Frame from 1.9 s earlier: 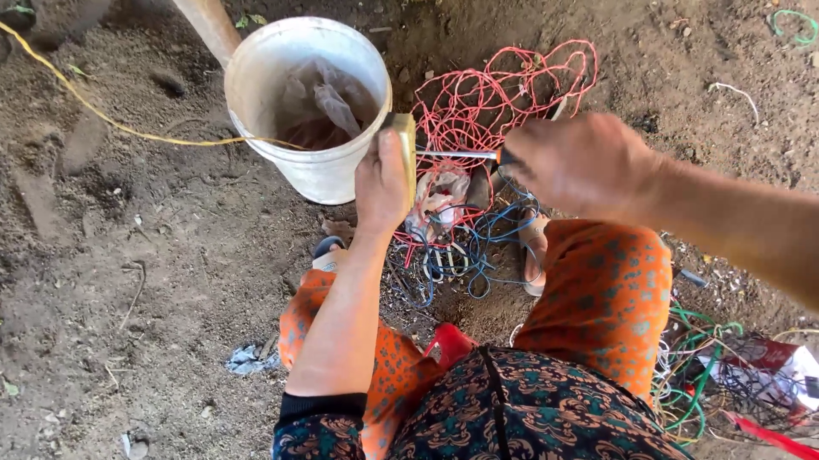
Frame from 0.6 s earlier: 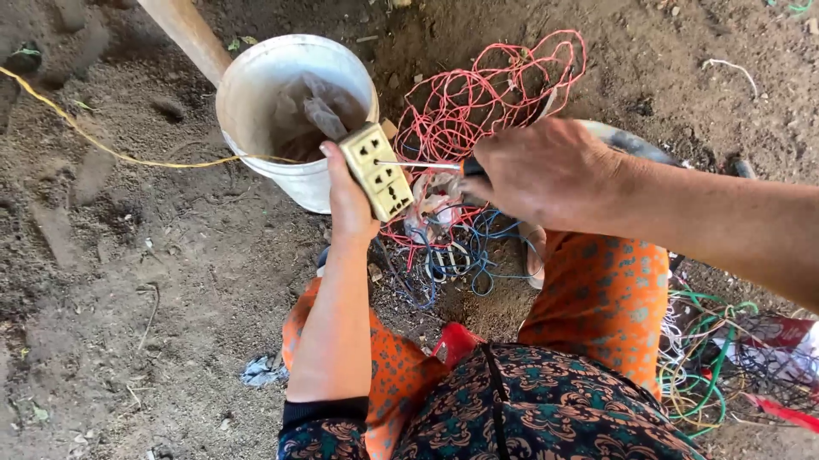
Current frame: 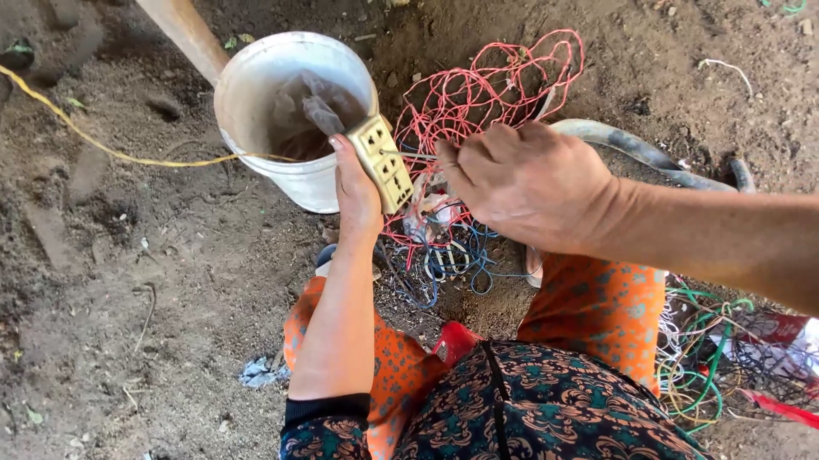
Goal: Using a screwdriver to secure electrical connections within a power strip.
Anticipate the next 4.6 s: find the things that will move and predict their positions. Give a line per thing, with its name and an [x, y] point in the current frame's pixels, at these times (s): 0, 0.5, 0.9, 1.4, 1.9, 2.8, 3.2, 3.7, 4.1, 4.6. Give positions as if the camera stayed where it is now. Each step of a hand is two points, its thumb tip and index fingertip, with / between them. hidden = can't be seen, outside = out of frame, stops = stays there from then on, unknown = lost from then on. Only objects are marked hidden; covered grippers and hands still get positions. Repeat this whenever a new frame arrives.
cream power strip: [381, 164] [341, 175] [334, 178] [311, 179] [325, 168] [351, 162] [347, 160] [348, 153] [356, 156] [359, 155]
orange and black screwdriver: [463, 161] [461, 204] [446, 186] [406, 197] [397, 194] [435, 161] [445, 159] [438, 148] [441, 143] [463, 144]
left hand: [331, 142]/[376, 126] [278, 157]/[350, 142] [267, 163]/[346, 148] [239, 171]/[323, 150] [255, 162]/[332, 136] [316, 151]/[360, 154] [310, 157]/[347, 142] [297, 147]/[346, 132] [317, 144]/[363, 132] [319, 143]/[361, 142]
right hand: [467, 171]/[448, 145] [496, 220]/[447, 171] [479, 190]/[462, 170] [433, 201]/[416, 182] [402, 205]/[406, 192] [448, 167]/[422, 148] [448, 155]/[488, 183] [444, 158]/[463, 131] [458, 145]/[476, 145] [459, 159]/[498, 141]

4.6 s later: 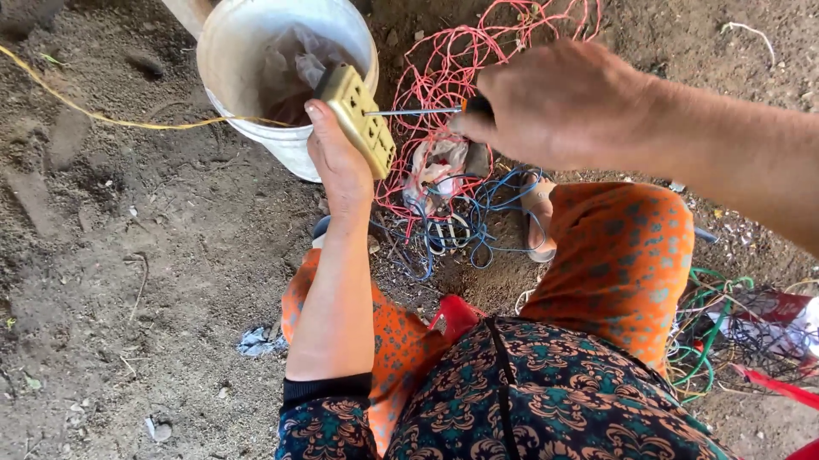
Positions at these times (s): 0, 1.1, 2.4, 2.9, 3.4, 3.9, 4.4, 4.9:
cream power strip: [357, 120] [366, 133] [340, 95] [325, 98] [299, 111] [307, 106] [333, 92] [329, 82]
orange and black screwdriver: [473, 109] [474, 128] [471, 111] [489, 117] [442, 127] [419, 129] [435, 56] [447, 50]
left hand: [311, 105]/[359, 105] [298, 117]/[373, 94] [276, 77]/[351, 57] [255, 78]/[330, 59] [230, 98]/[308, 70] [234, 99]/[310, 66] [266, 88]/[301, 59] [281, 75]/[316, 68]
right hand: [469, 126]/[514, 105] [510, 149]/[488, 102] [517, 151]/[496, 128] [556, 159]/[547, 140] [490, 169]/[468, 127] [462, 167]/[449, 149] [507, 16]/[488, 37] [492, 31]/[474, 34]

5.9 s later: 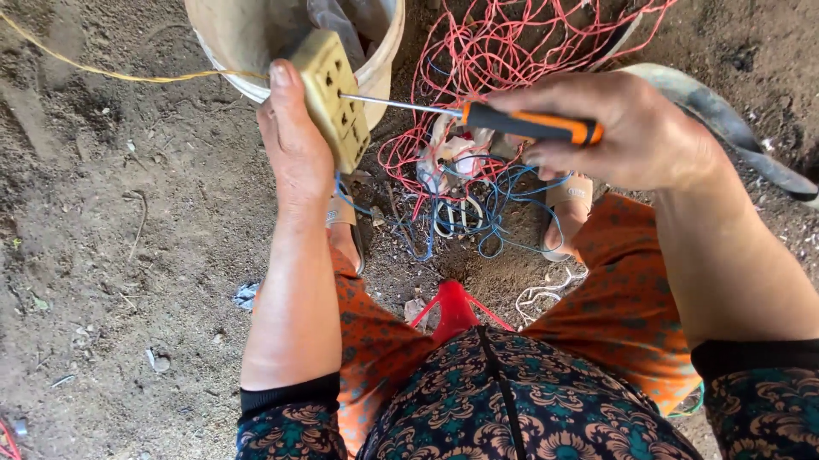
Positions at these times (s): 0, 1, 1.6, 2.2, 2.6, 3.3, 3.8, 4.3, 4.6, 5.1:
cream power strip: [333, 101] [346, 122] [344, 117] [317, 143] [280, 157] [280, 138] [362, 146] [396, 171] [391, 146] [387, 160]
orange and black screwdriver: [473, 115] [473, 141] [471, 149] [469, 173] [445, 197] [411, 190] [510, 231] [548, 175] [539, 166] [550, 114]
left hand: [284, 71]/[298, 87] [303, 86]/[299, 95] [319, 97]/[315, 97] [233, 104]/[334, 95] [177, 120]/[298, 112] [179, 133]/[272, 75] [332, 141]/[379, 106] [355, 131]/[419, 117] [334, 113]/[395, 130] [340, 115]/[399, 131]
right hand: [531, 161]/[500, 100] [477, 142]/[510, 140] [471, 154]/[482, 141] [496, 185]/[469, 145] [483, 214]/[434, 185] [459, 228]/[401, 183] [415, 180]/[408, 215] [446, 165]/[443, 138] [422, 146]/[438, 176] [427, 130]/[446, 142]

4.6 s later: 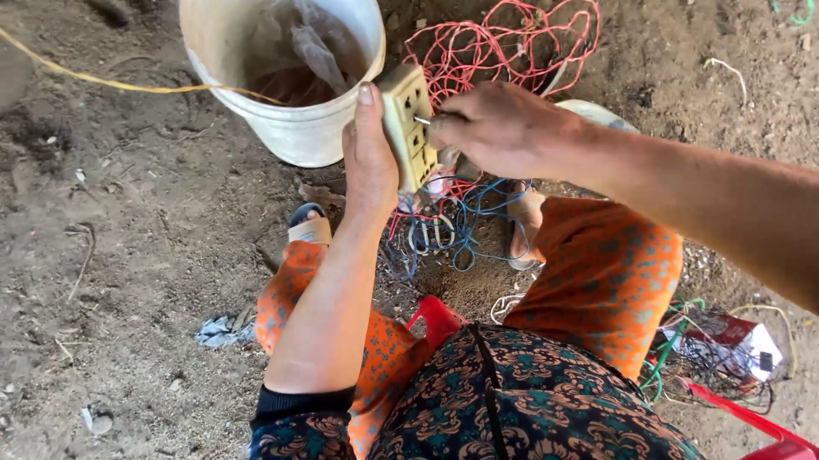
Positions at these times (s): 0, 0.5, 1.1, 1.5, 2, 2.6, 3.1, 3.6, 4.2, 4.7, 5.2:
cream power strip: [409, 128] [404, 141] [363, 143] [334, 146] [314, 148] [357, 125] [367, 122] [379, 116] [402, 140] [422, 180] [446, 171]
orange and black screwdriver: [531, 141] [539, 94] [539, 126] [502, 135] [477, 155] [525, 127] [523, 110] [520, 124] [537, 92] [545, 133] [556, 168]
left hand: [366, 94]/[408, 118] [373, 94]/[409, 122] [291, 103]/[394, 106] [250, 105]/[352, 97] [228, 114]/[311, 93] [320, 111]/[341, 99] [339, 97]/[352, 74] [356, 90]/[370, 74] [362, 97]/[380, 92] [410, 143]/[417, 135] [428, 166]/[398, 96]
right hand: [433, 130]/[445, 158] [438, 115]/[454, 125] [464, 140]/[430, 130] [430, 148]/[392, 137] [435, 175]/[384, 149] [421, 142]/[387, 98] [440, 138]/[398, 96] [425, 116]/[399, 105] [454, 132]/[437, 112] [467, 171]/[457, 162] [481, 163]/[476, 169]

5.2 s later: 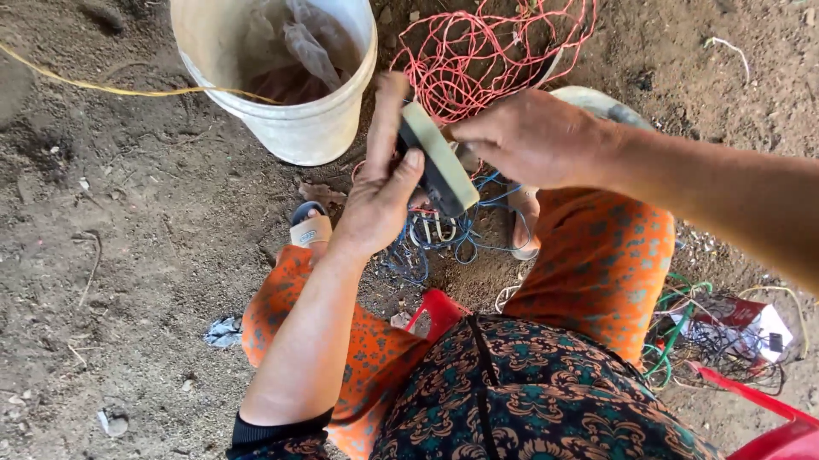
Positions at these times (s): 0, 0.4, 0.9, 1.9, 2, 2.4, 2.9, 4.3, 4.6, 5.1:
cream power strip: [438, 160] [454, 183] [464, 196] [319, 264] [321, 275] [318, 319] [373, 297] [433, 158] [446, 153] [430, 151]
orange and black screwdriver: [550, 153] [555, 177] [567, 203] [577, 224] [561, 226] [542, 256] [569, 230] [558, 135] [570, 148] [560, 138]
left hand: [419, 155]/[387, 85] [445, 235]/[420, 119] [482, 269]/[469, 160] [210, 371]/[329, 206] [238, 370]/[331, 213] [236, 423]/[321, 272] [355, 331]/[360, 249] [401, 126]/[444, 158] [423, 127]/[459, 151] [405, 125]/[448, 154]
right hand: [475, 151]/[470, 157] [486, 177]/[481, 197] [492, 187]/[467, 204] [475, 260]/[392, 190] [467, 265]/[396, 212] [442, 291]/[457, 298] [475, 262]/[446, 254] [483, 178]/[487, 173] [497, 172]/[485, 166] [488, 178]/[477, 169]

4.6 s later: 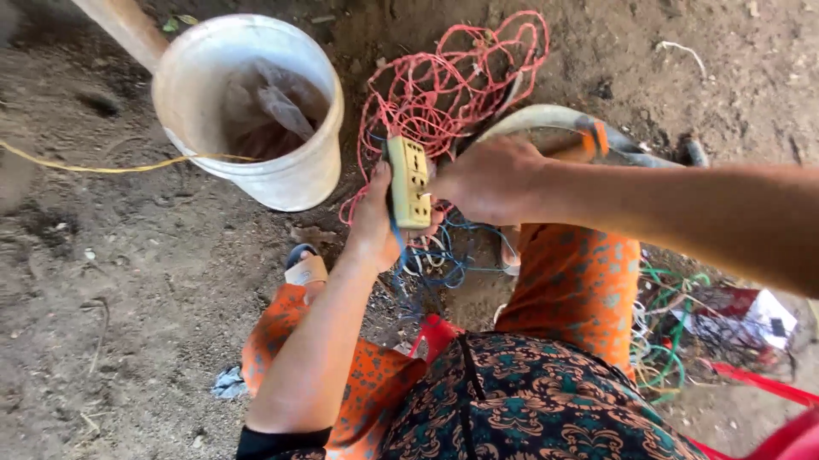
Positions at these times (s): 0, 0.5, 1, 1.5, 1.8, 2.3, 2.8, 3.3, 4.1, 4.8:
cream power strip: [408, 183] [394, 183] [402, 195] [402, 218] [361, 196] [313, 220] [313, 198] [310, 185] [337, 173] [391, 202]
orange and black screwdriver: [518, 164] [506, 157] [519, 166] [482, 196] [452, 218] [461, 196] [443, 161] [443, 164] [454, 159] [501, 149]
left hand: [383, 163]/[422, 179] [367, 163]/[412, 183] [376, 172]/[414, 160] [318, 196]/[373, 163] [277, 222]/[333, 147] [191, 213]/[283, 188] [210, 185]/[291, 163] [206, 173]/[284, 152] [296, 171]/[312, 141] [382, 184]/[379, 142]
right hand: [456, 194]/[447, 189] [447, 200]/[437, 194] [446, 214]/[423, 171] [417, 248]/[416, 167] [375, 226]/[385, 148] [382, 221]/[369, 191] [402, 195]/[359, 184] [378, 195]/[348, 161] [382, 181]/[399, 193] [449, 184]/[437, 192]

